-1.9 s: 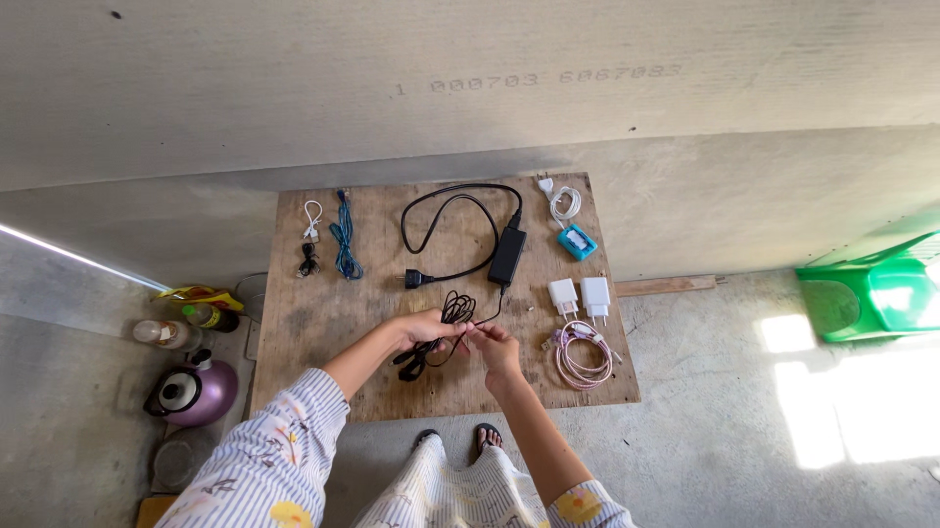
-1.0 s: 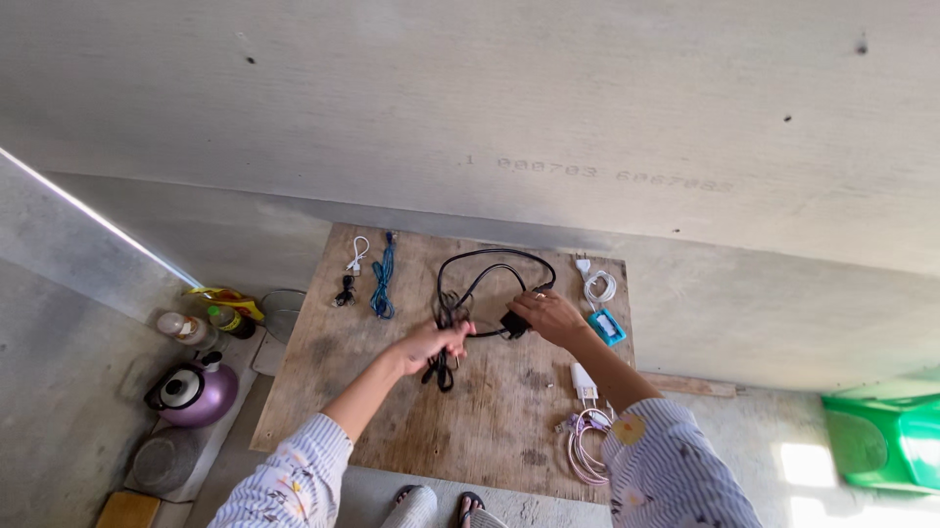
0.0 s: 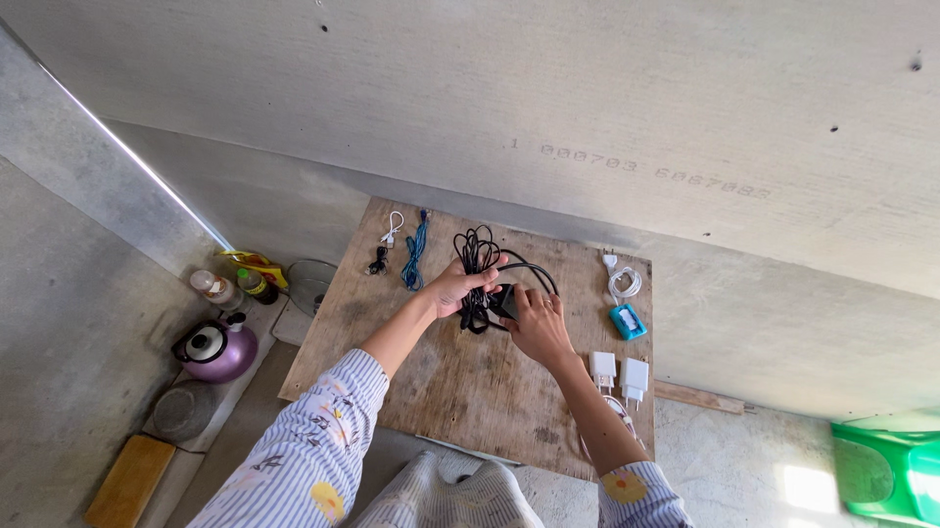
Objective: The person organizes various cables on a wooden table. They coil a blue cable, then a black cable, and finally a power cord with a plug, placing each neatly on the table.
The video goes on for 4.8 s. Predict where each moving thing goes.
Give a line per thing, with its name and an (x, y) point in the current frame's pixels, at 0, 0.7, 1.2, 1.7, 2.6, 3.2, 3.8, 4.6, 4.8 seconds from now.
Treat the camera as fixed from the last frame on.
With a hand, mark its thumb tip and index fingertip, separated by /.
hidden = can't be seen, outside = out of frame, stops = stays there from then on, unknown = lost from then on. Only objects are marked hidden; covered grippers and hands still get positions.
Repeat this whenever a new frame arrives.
black laptop charger with cords: (504, 301) (503, 342) (513, 356) stops
left hand: (497, 269)/(503, 267) (447, 314)/(450, 329) (435, 338)/(416, 351) (458, 337)/(454, 361) (470, 354)/(466, 370) (459, 383)/(467, 370) (473, 358)/(475, 373) (469, 395)/(472, 385) (468, 414)/(465, 394)
right hand: (504, 321)/(520, 284) (504, 355)/(500, 323) (517, 368)/(506, 339) (457, 413)/(463, 420) (480, 403)/(478, 400) stops

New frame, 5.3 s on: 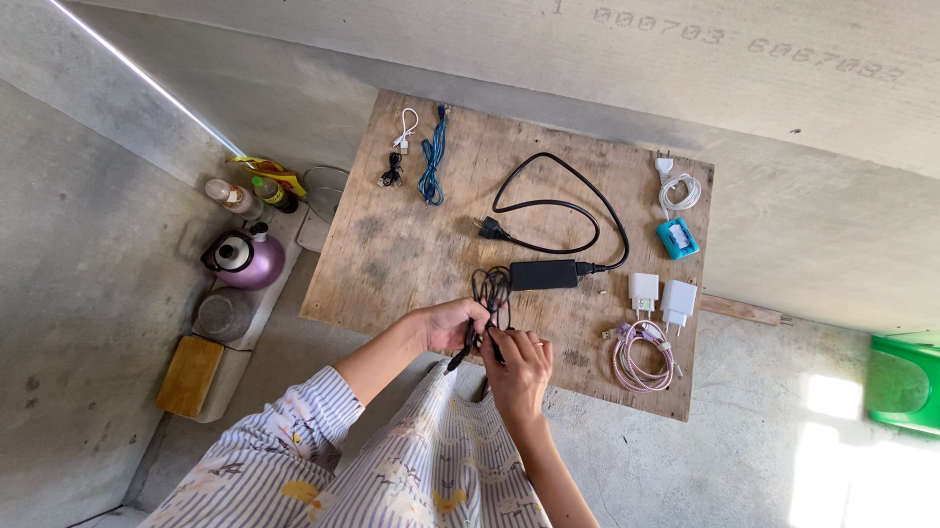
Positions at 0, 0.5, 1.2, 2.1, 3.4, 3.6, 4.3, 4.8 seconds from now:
left hand: (484, 331)/(488, 325) (494, 348)/(500, 335) (496, 352)/(489, 333) (493, 317)/(503, 301) (493, 273)/(493, 276) (483, 275)/(481, 278) (457, 274)/(468, 235) (476, 257)/(466, 255)
right hand: (491, 333)/(497, 328) (504, 325)/(504, 322) (504, 305)/(507, 307) (496, 279)/(501, 283) (487, 269)/(484, 274) (475, 285)/(476, 293) (465, 231)/(489, 237) (460, 231)/(476, 227)

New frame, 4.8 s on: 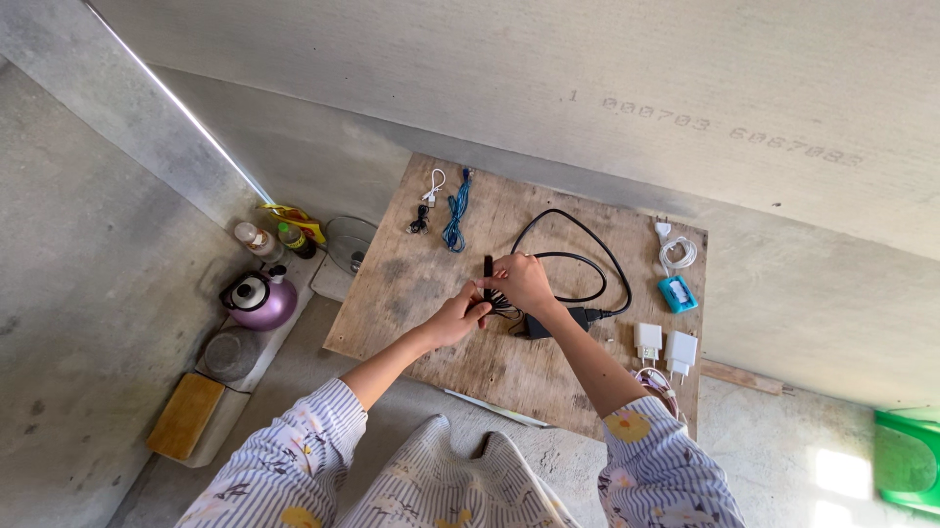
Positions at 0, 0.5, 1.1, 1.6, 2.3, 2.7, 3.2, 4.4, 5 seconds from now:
black laptop charger with cords: (540, 324) (562, 324) (554, 323) (554, 328) (544, 335) (540, 345) (564, 333) (544, 344) (554, 336)
left hand: (491, 306)/(482, 304) (474, 297)/(482, 311) (485, 308)/(487, 311) (483, 321)/(479, 313) (492, 334)/(492, 326) (485, 328)/(487, 327) (474, 306)/(476, 315) (500, 316)/(503, 312) (511, 326)/(512, 312)
right hand: (479, 281)/(493, 279) (488, 295)/(489, 287) (512, 337)/(515, 332) (518, 357)/(520, 353) (527, 280)/(528, 284) (515, 314)/(503, 317) (501, 328)/(501, 331) (520, 315)/(508, 308) (507, 286)/(504, 301)

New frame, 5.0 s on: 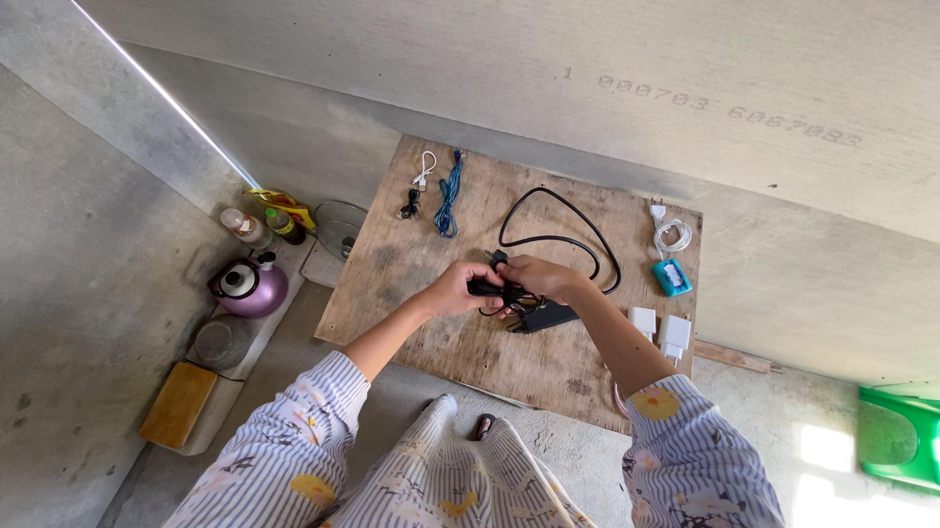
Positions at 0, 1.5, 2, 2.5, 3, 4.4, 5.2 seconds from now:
left hand: (501, 305)/(502, 291) (491, 284)/(496, 282) (493, 287)/(491, 286) (499, 307)/(499, 287) (478, 270)/(475, 273) (502, 312)/(509, 301) (477, 301)/(489, 291)
right hand: (497, 265)/(494, 281) (497, 261)/(511, 271) (489, 273)/(492, 283) (497, 285)/(494, 294) (498, 319)/(507, 314) (522, 313)/(527, 305) (503, 286)/(502, 283)

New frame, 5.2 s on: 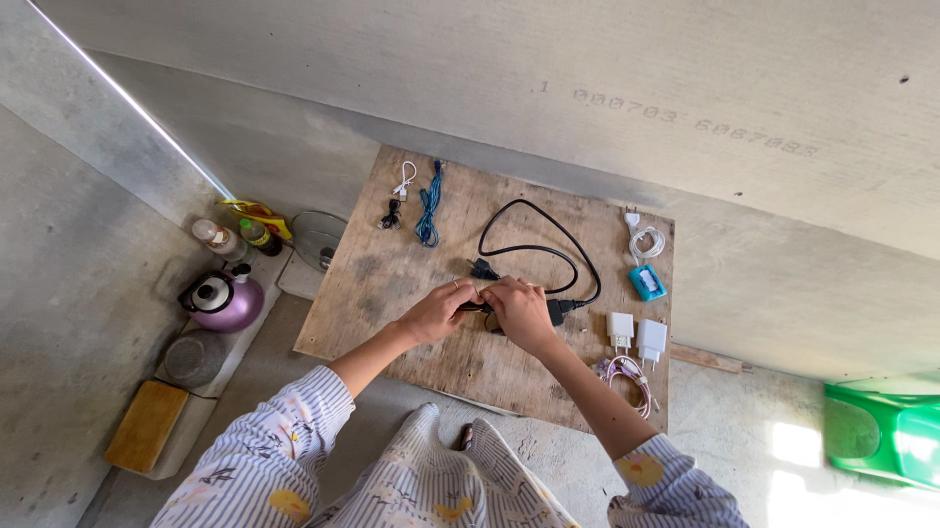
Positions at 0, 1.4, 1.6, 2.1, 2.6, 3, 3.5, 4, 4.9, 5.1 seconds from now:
black laptop charger with cords: (540, 312) (521, 314) (525, 321) (518, 309) (518, 318) (544, 316) (525, 319) (531, 329) (544, 318) (539, 314)
left hand: (463, 312)/(475, 301) (413, 321)/(394, 304) (421, 310)/(414, 299) (500, 274)/(494, 303) (483, 212)/(498, 235) (507, 217)/(511, 215) (490, 184)/(499, 190) (506, 201)/(525, 207) (528, 223)/(509, 195) (490, 209)/(490, 181)
right hand: (489, 297)/(488, 294) (536, 334)/(533, 295) (532, 275)/(548, 252) (551, 187)/(542, 199) (548, 293)/(537, 286) (506, 303)/(500, 295) (562, 284)/(558, 256) (579, 183)/(573, 167) (508, 254)/(522, 223) (459, 277)/(482, 228)

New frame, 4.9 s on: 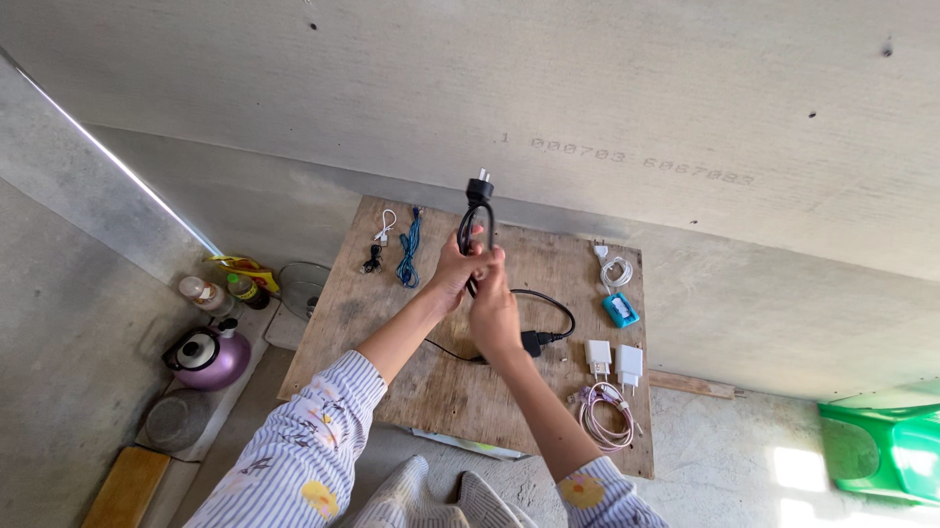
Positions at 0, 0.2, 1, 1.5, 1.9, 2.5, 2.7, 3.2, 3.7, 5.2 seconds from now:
black laptop charger with cords: (521, 343) (516, 340) (499, 347) (507, 345) (504, 350) (512, 346) (514, 344) (509, 340) (502, 356) (379, 347)
left hand: (498, 255)/(482, 231) (463, 245)/(463, 219) (505, 306)/(506, 280) (516, 323)/(510, 289) (511, 307)/(503, 282) (529, 293)/(514, 300) (526, 299)/(512, 308) (495, 312)/(497, 324) (493, 356)/(496, 365) (377, 377)/(377, 365)
right hand: (484, 285)/(495, 255) (439, 309)/(457, 263) (515, 303)/(507, 301) (572, 303)/(553, 306) (536, 348)/(548, 337) (573, 294)/(552, 313) (571, 291)/(557, 310) (527, 324)/(558, 305) (531, 341)/(538, 336) (384, 383)/(371, 353)

